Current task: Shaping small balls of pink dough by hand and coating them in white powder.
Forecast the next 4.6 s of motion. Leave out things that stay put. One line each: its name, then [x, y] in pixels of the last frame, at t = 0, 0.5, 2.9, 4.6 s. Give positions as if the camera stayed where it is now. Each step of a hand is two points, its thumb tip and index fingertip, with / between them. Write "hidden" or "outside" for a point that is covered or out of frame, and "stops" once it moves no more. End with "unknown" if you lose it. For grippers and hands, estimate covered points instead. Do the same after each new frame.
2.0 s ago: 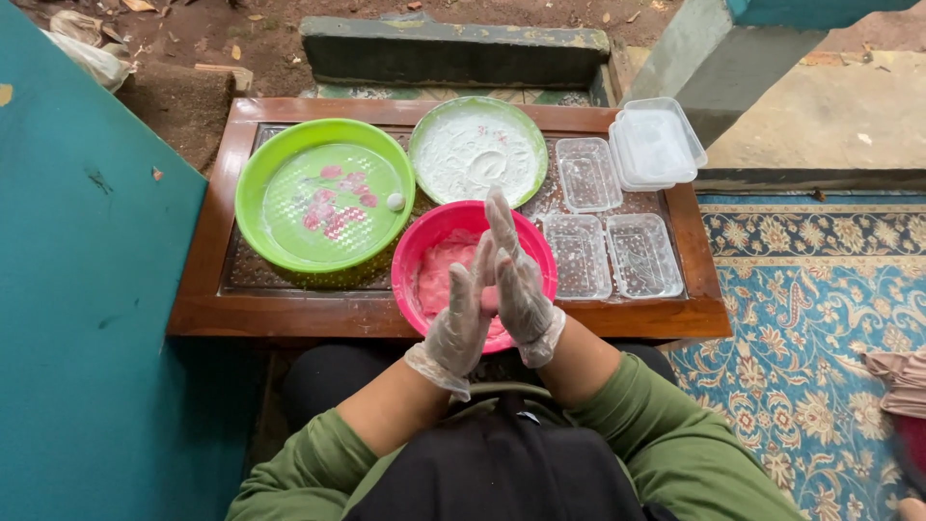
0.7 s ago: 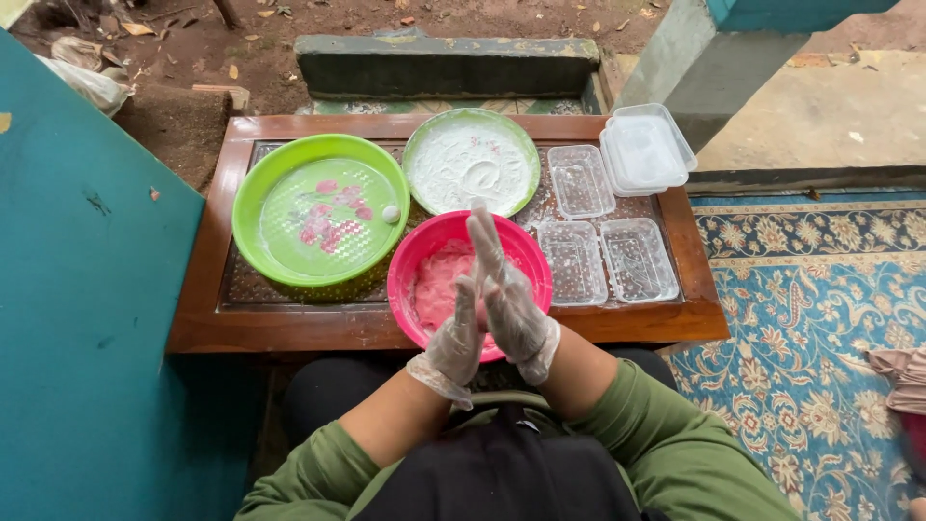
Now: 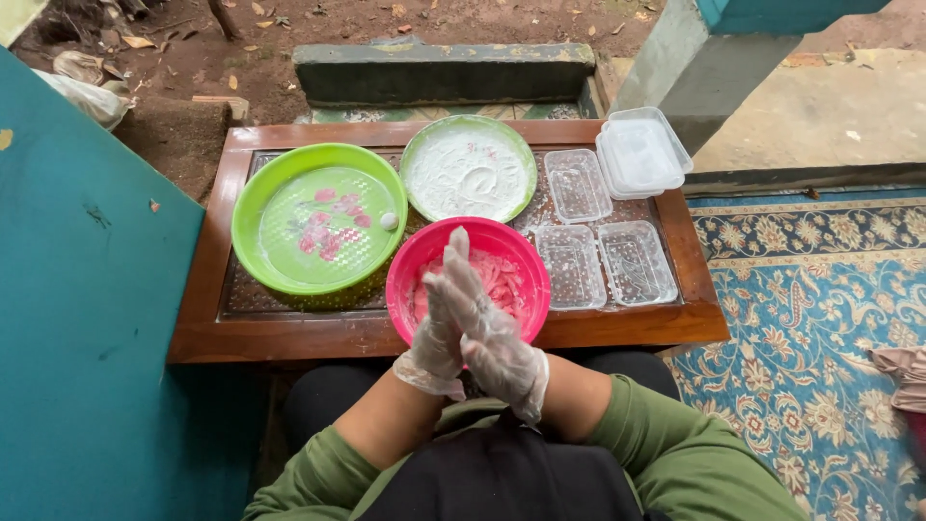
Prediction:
right hand: [465, 341]/[443, 269] [477, 303]/[456, 234] [453, 347]/[432, 271] [460, 301]/[454, 267]

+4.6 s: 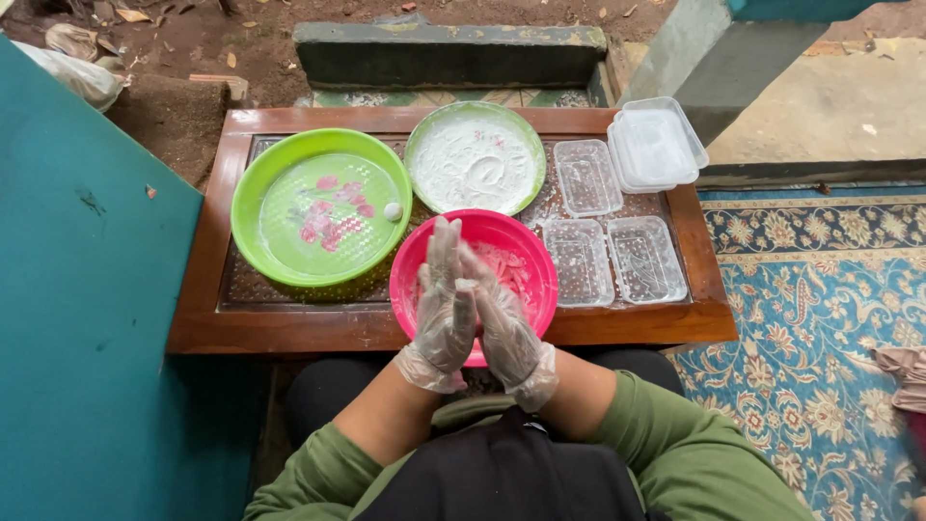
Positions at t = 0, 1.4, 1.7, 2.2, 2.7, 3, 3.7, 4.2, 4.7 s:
left hand: [474, 276]/[454, 224] [409, 308]/[390, 276] [413, 310]/[390, 272] [412, 308]/[389, 267] [417, 310]/[393, 274] [413, 308]/[391, 266] stops
right hand: [463, 301]/[457, 265] [491, 205]/[476, 185] [474, 184]/[471, 157] [479, 169]/[480, 141] [489, 175]/[489, 150] [464, 203]/[452, 181] [486, 206]/[478, 182] [488, 201]/[477, 192] [514, 189]/[518, 185]

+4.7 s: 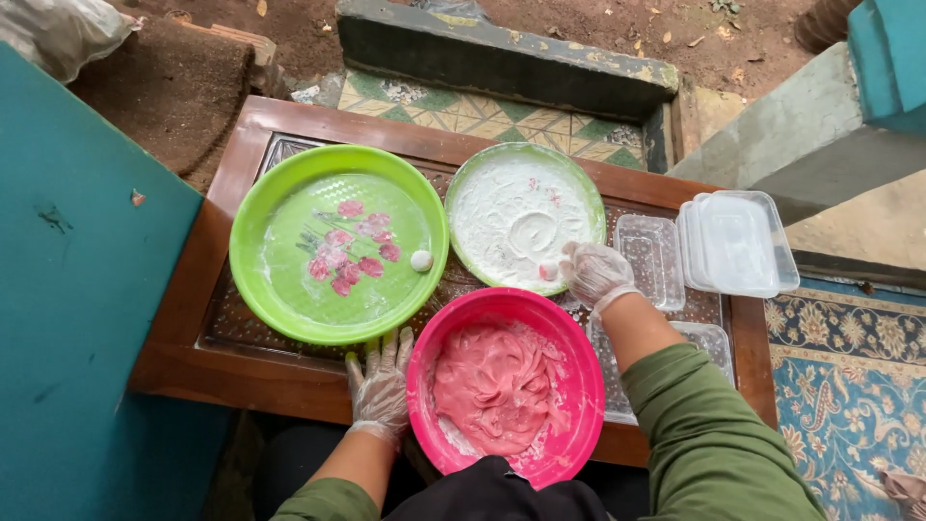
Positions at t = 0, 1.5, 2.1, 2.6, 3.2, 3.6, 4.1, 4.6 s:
small powder-coated dough ball: [548, 271] [446, 230] [415, 242] stops
left hand: [424, 376]/[406, 332] [423, 371]/[406, 332] [426, 368]/[406, 330] [422, 369]/[404, 332] [434, 426]/[437, 391] [506, 493]/[499, 462] [489, 472]/[478, 463] [506, 498]/[495, 470]
right hand: [563, 263]/[567, 255] [442, 233]/[442, 229] [412, 236]/[424, 241] [457, 241]/[452, 234] [519, 408]/[521, 383] [500, 379]/[502, 380] [523, 402]/[516, 393] [546, 401]/[536, 382]

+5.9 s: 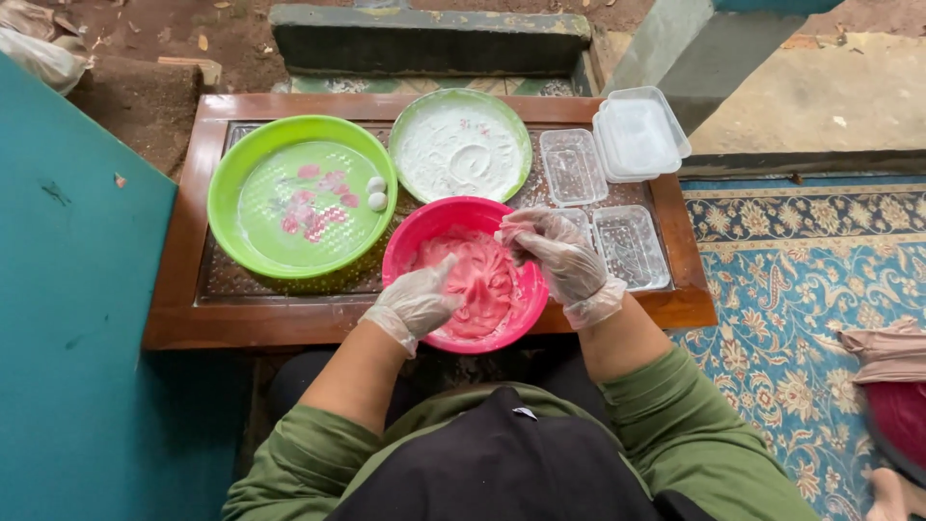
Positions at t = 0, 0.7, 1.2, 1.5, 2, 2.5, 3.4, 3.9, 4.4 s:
small piece of pink dough: [512, 233] [486, 248] [469, 268] [468, 270] hidden hidden [478, 297] [470, 291] [477, 285]
left hand: [462, 297]/[454, 254] [486, 247]/[497, 226] [446, 240]/[475, 233] [419, 235]/[455, 222] [438, 238]/[474, 212] [481, 272]/[489, 244] [487, 284]/[480, 301] [459, 267]/[486, 282] [454, 277]/[469, 297]
right hand: [512, 232]/[505, 216] [481, 276]/[465, 258] [472, 282]/[463, 253] [473, 280]/[466, 263] [448, 297]/[434, 234] [456, 295]/[435, 230] [481, 303]/[484, 303] [474, 296]/[464, 270] [501, 279]/[499, 275]

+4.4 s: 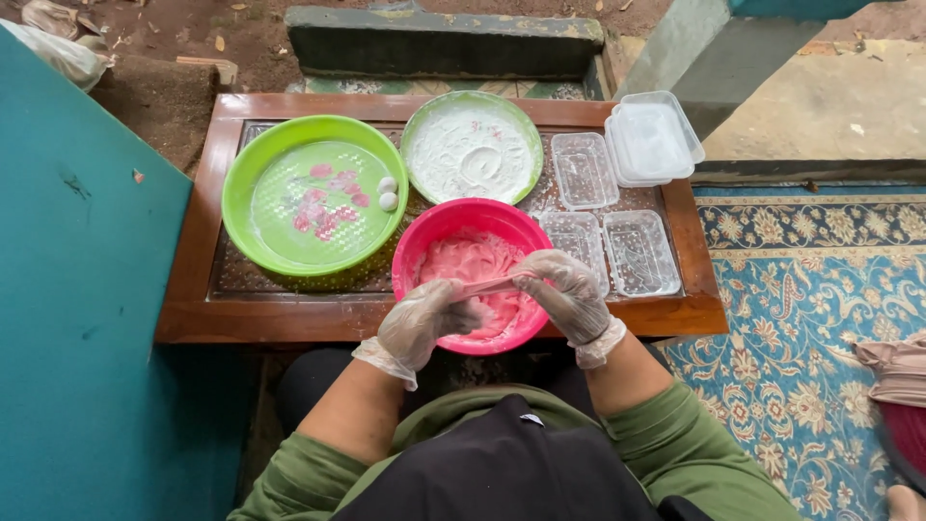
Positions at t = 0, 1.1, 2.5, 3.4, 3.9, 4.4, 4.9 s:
small piece of pink dough: [486, 285] [472, 297] [467, 309] [481, 314] [490, 294] [487, 307] [484, 315]
left hand: [464, 277]/[478, 297] [493, 293]/[499, 292] [445, 283]/[482, 300] [479, 299]/[487, 300] [448, 292]/[463, 306] [473, 306]/[471, 309] [487, 299]/[494, 298]
right hand: [510, 279]/[509, 275] [479, 313]/[471, 288] [493, 303]/[487, 285] [475, 321]/[468, 293] [516, 290]/[515, 292] [496, 310]/[500, 310] [475, 323]/[477, 307]

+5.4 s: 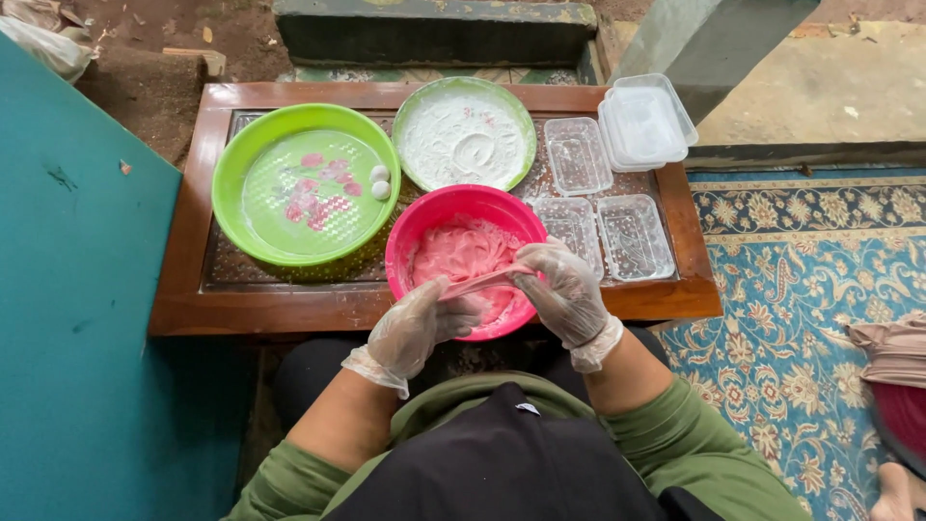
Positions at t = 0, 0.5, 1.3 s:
small piece of pink dough: [485, 281] [475, 311] [462, 298]
left hand: [442, 278]/[461, 289] [469, 301]/[475, 310] [455, 285]/[466, 289]
right hand: [504, 281]/[508, 276] [481, 316]/[484, 306] [478, 315]/[472, 262]

